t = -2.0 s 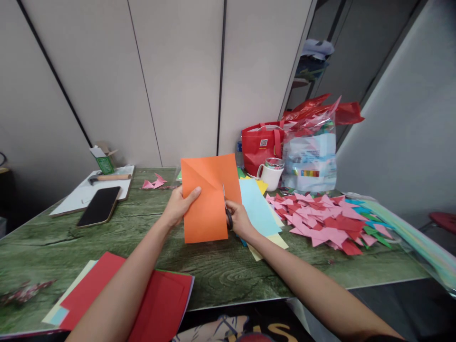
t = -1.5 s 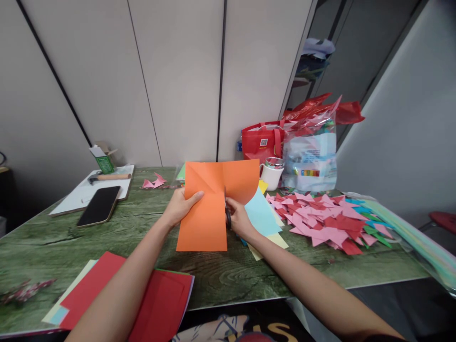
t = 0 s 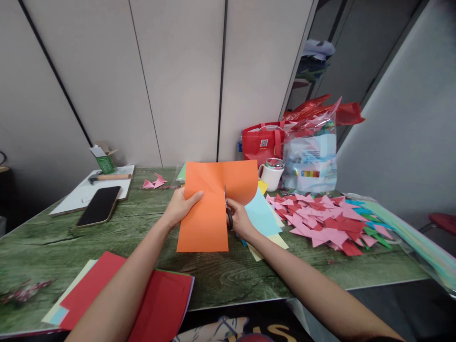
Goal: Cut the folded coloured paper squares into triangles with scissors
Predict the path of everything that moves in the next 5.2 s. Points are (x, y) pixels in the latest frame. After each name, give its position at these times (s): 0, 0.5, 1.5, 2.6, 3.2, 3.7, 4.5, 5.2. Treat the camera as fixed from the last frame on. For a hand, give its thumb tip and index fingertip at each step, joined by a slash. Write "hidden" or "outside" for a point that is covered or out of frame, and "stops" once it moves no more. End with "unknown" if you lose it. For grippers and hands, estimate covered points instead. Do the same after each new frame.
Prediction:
large creased orange paper sheet: (207, 202) (207, 202) (208, 203) (209, 208) stops

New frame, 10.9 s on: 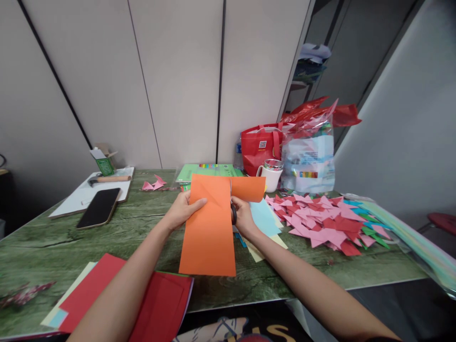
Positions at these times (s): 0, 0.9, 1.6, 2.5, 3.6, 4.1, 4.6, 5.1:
large creased orange paper sheet: (210, 222) (209, 227) (211, 213) (204, 202) (217, 184) (228, 194) (213, 192) (214, 182)
black-handled scissors: (233, 208) (234, 209) (238, 200) (251, 191) (233, 197) (239, 196) (244, 194) (255, 189)
narrow orange paper strip: (249, 188) (252, 192) (245, 193) (240, 210) (246, 207) stops
left hand: (208, 200)/(208, 198) (210, 203)/(210, 201) (203, 195)/(204, 196) (209, 227)/(207, 208) (204, 200)/(210, 189) (208, 197)/(200, 178) (202, 195)/(204, 194) (198, 192)/(201, 191)
right hand: (226, 210)/(225, 208) (226, 207)/(221, 200) (230, 198)/(226, 196) (249, 194)/(247, 185) (233, 190)/(224, 191) (233, 195)/(231, 192) (235, 194)/(238, 189) (246, 186)/(249, 182)

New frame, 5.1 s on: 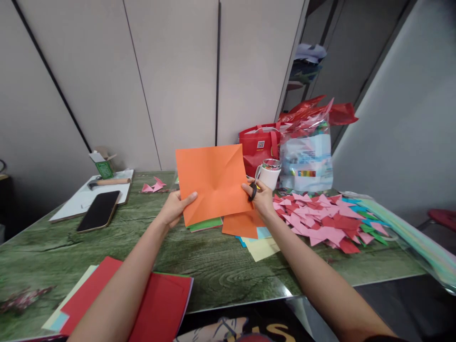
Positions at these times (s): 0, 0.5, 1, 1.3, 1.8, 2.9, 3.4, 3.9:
large creased orange paper sheet: (213, 183) (186, 160) (200, 166) stops
black-handled scissors: (254, 189) (232, 207) (223, 213) stops
left hand: (197, 193)/(200, 192) (175, 179)/(175, 177) (183, 184)/(185, 187) stops
right hand: (245, 186)/(248, 182) (224, 210)/(222, 209) (214, 218)/(213, 214) (214, 219)/(213, 214) (214, 221)/(212, 215) (214, 220)/(214, 215) stops

